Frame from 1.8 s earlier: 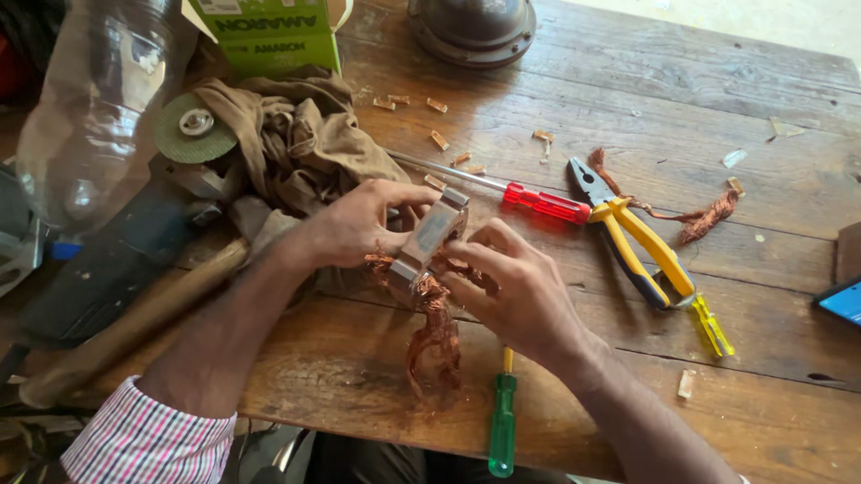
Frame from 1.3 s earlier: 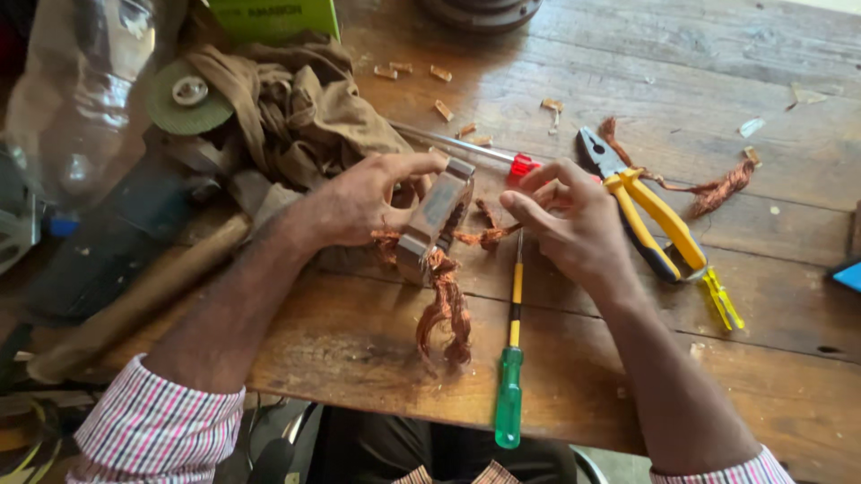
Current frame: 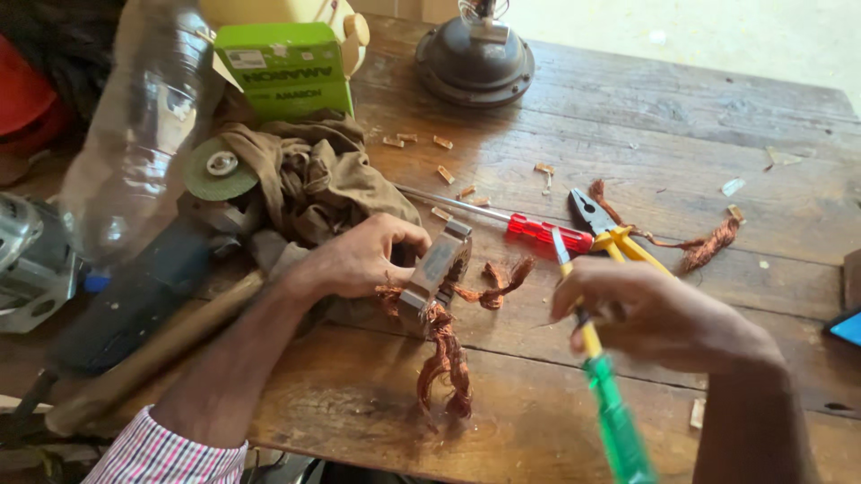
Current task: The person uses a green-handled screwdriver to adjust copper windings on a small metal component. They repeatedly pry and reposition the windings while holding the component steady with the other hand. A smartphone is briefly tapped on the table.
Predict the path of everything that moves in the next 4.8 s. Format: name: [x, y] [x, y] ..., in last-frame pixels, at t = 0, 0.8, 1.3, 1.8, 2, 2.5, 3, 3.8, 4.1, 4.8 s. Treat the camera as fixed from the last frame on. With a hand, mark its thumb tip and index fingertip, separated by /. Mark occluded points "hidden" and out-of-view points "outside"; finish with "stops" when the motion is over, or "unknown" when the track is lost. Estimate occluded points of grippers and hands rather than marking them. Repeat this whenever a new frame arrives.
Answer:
green-handled screwdriver: [593, 347] [573, 309] [547, 321] [536, 329] [536, 328] [540, 330] [552, 329] [528, 341] stops
left hand: [427, 283]/[427, 276] [425, 289]/[412, 279] [426, 292]/[428, 275] [426, 289]/[442, 264] [419, 294]/[431, 276] [422, 298]/[429, 277] [427, 290]/[442, 242] [428, 283]/[452, 249] [424, 284]/[458, 247] [408, 289]/[446, 253]
right hand: [563, 352]/[553, 327] [511, 290]/[489, 277] [491, 303]/[476, 290] [483, 310]/[466, 293] [484, 307]/[467, 294] [488, 308]/[471, 293] [497, 304]/[476, 290] [482, 318]/[459, 302] [483, 310]/[458, 300] [484, 309]/[461, 305]

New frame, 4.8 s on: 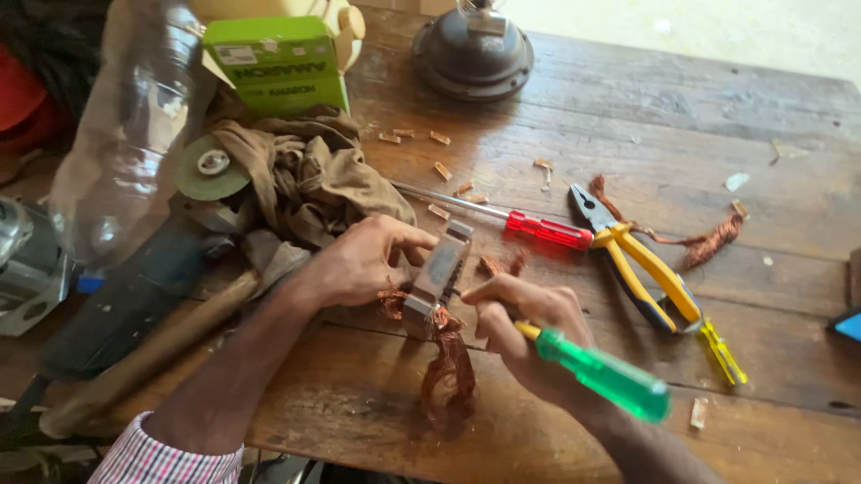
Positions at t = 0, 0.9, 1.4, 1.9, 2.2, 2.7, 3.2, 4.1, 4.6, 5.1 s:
green-handled screwdriver: [531, 332] [527, 334] [519, 338] [528, 338] [516, 345] [527, 342] [527, 343] [553, 330] [645, 296] [556, 270]
left hand: [413, 285]/[452, 248] [433, 285]/[456, 263] [429, 273]/[444, 262] [429, 289]/[448, 270] [424, 287]/[439, 273] [428, 285]/[439, 268] [432, 277]/[454, 251] [434, 284]/[462, 247] [419, 280]/[462, 244] [437, 287]/[458, 257]
right hand: [490, 304]/[467, 300] [481, 304]/[463, 300] [461, 304]/[460, 293] [467, 298]/[462, 282] [462, 309]/[453, 291] [471, 309]/[459, 292] [470, 311]/[460, 296] [490, 304]/[480, 298] [566, 255]/[541, 280] [539, 263]/[553, 221]

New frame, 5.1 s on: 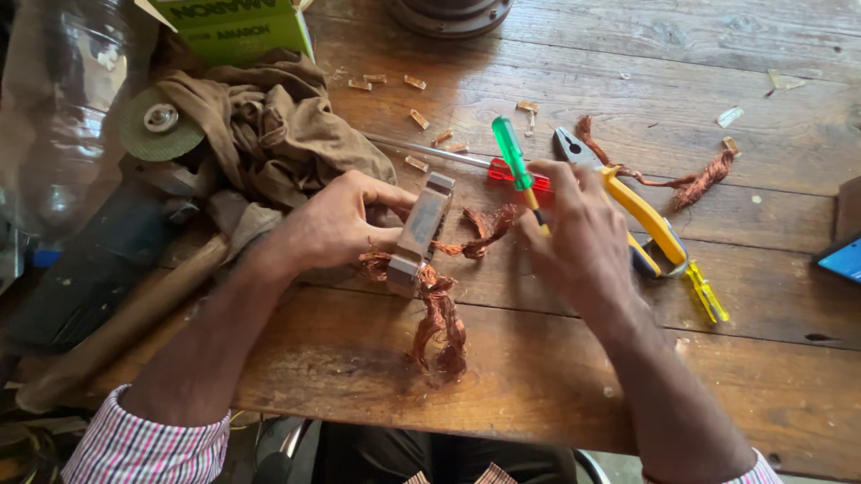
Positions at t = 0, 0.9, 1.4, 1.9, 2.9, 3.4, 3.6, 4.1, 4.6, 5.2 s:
green-handled screwdriver: [540, 219] [528, 202] stops
left hand: [417, 243]/[438, 212] [416, 243]/[441, 212] [425, 246]/[439, 216] [425, 252]/[440, 219] [406, 252]/[396, 245] [406, 257]/[400, 249] [404, 265]/[409, 246] [410, 255]/[410, 248] [406, 249]/[400, 251] [408, 245]/[402, 243]
right hand: [523, 213]/[536, 168] [452, 267]/[453, 246] [451, 263]/[445, 244] [454, 262]/[449, 249] [447, 267]/[446, 250] [445, 268]/[448, 247] [450, 269]/[446, 249] [448, 265]/[446, 252] [446, 274]/[446, 253] [441, 267]/[440, 251]

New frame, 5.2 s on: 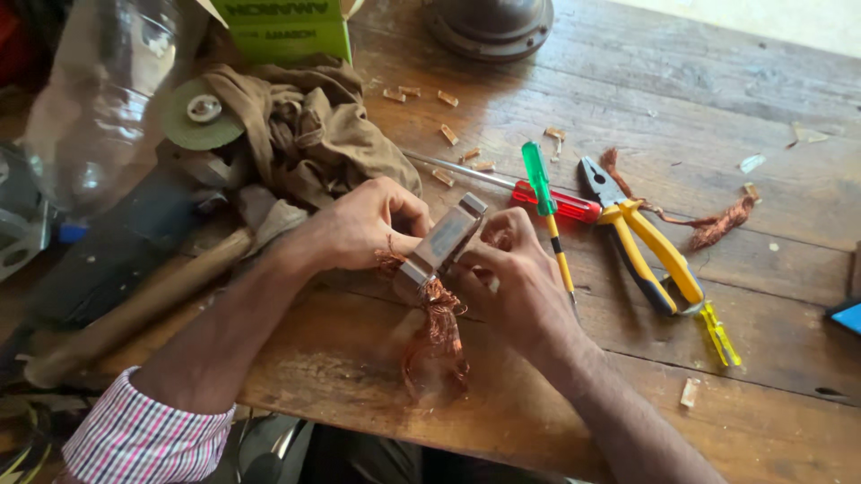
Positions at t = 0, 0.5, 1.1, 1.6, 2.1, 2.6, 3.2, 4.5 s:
left hand: [424, 255]/[418, 253] [424, 246]/[410, 248] [421, 255]/[435, 238] [421, 253]/[424, 239] [416, 249]/[419, 237] [423, 251]/[439, 240] [414, 248]/[433, 237] [448, 273]/[460, 259]
right hand: [455, 281]/[456, 264] [463, 270]/[471, 258] [460, 273]/[475, 257] [465, 246]/[452, 198] [455, 252]/[450, 202] [462, 265]/[488, 212] [469, 266]/[505, 236] [482, 271]/[483, 261]

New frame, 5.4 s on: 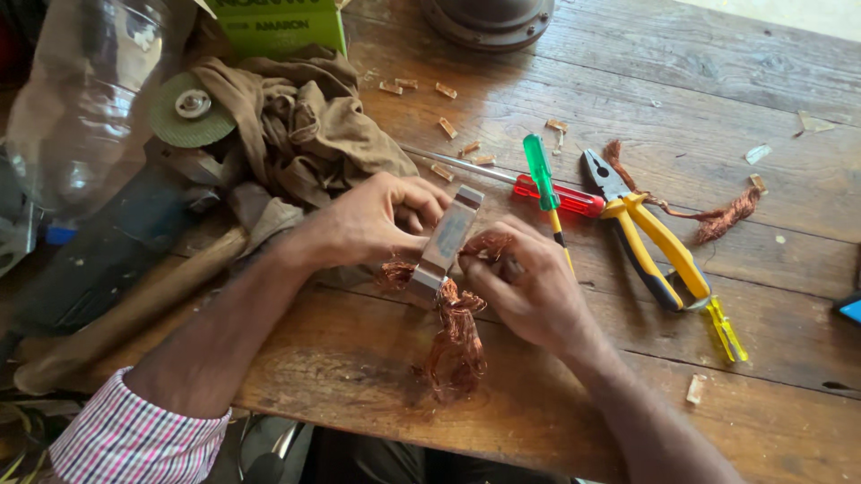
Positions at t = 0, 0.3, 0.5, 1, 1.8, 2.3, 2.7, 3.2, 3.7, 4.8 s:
metal motor stator with copper windings: [449, 241] [448, 241] [445, 242] [434, 237] [437, 238] [413, 240] [415, 237] [426, 238] [413, 243] [410, 241]
left hand: [440, 254]/[443, 242] [431, 244]/[437, 239] [416, 242]/[422, 238] [430, 266]/[429, 241] [432, 264]/[437, 249] [419, 273]/[442, 250] [408, 249]/[408, 233] [424, 269]/[442, 239] [402, 256]/[421, 235] [399, 248]/[393, 240]
right hand: [466, 265]/[468, 255] [461, 264]/[470, 255] [460, 273]/[459, 256] [458, 260]/[458, 243] [460, 255]/[461, 254] [448, 267]/[450, 253] [444, 258]/[458, 269] [448, 265]/[449, 252] [442, 263]/[459, 261] [819, 288]/[842, 272]

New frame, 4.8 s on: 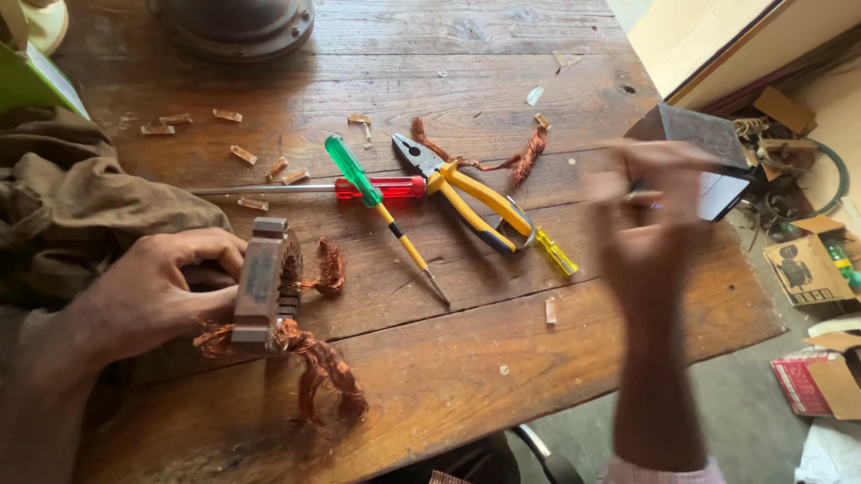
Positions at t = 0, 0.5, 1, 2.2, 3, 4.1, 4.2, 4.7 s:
metal motor stator with copper windings: [262, 284] [265, 281] [293, 267] [285, 283] [273, 285] [261, 295] stops
left hand: [252, 297]/[243, 291] [252, 296]/[246, 289] [266, 283]/[263, 267] [262, 305]/[250, 293] [252, 304]/[249, 294] [249, 307]/[243, 292] [252, 305]/[247, 293] [253, 316]/[254, 286]
right hand: [609, 189]/[617, 171] [680, 231]/[697, 191] [376, 272]/[370, 235] [310, 300]/[330, 286] [309, 321]/[305, 296] [295, 310]/[307, 297] [295, 312]/[311, 295] [297, 310]/[314, 291]

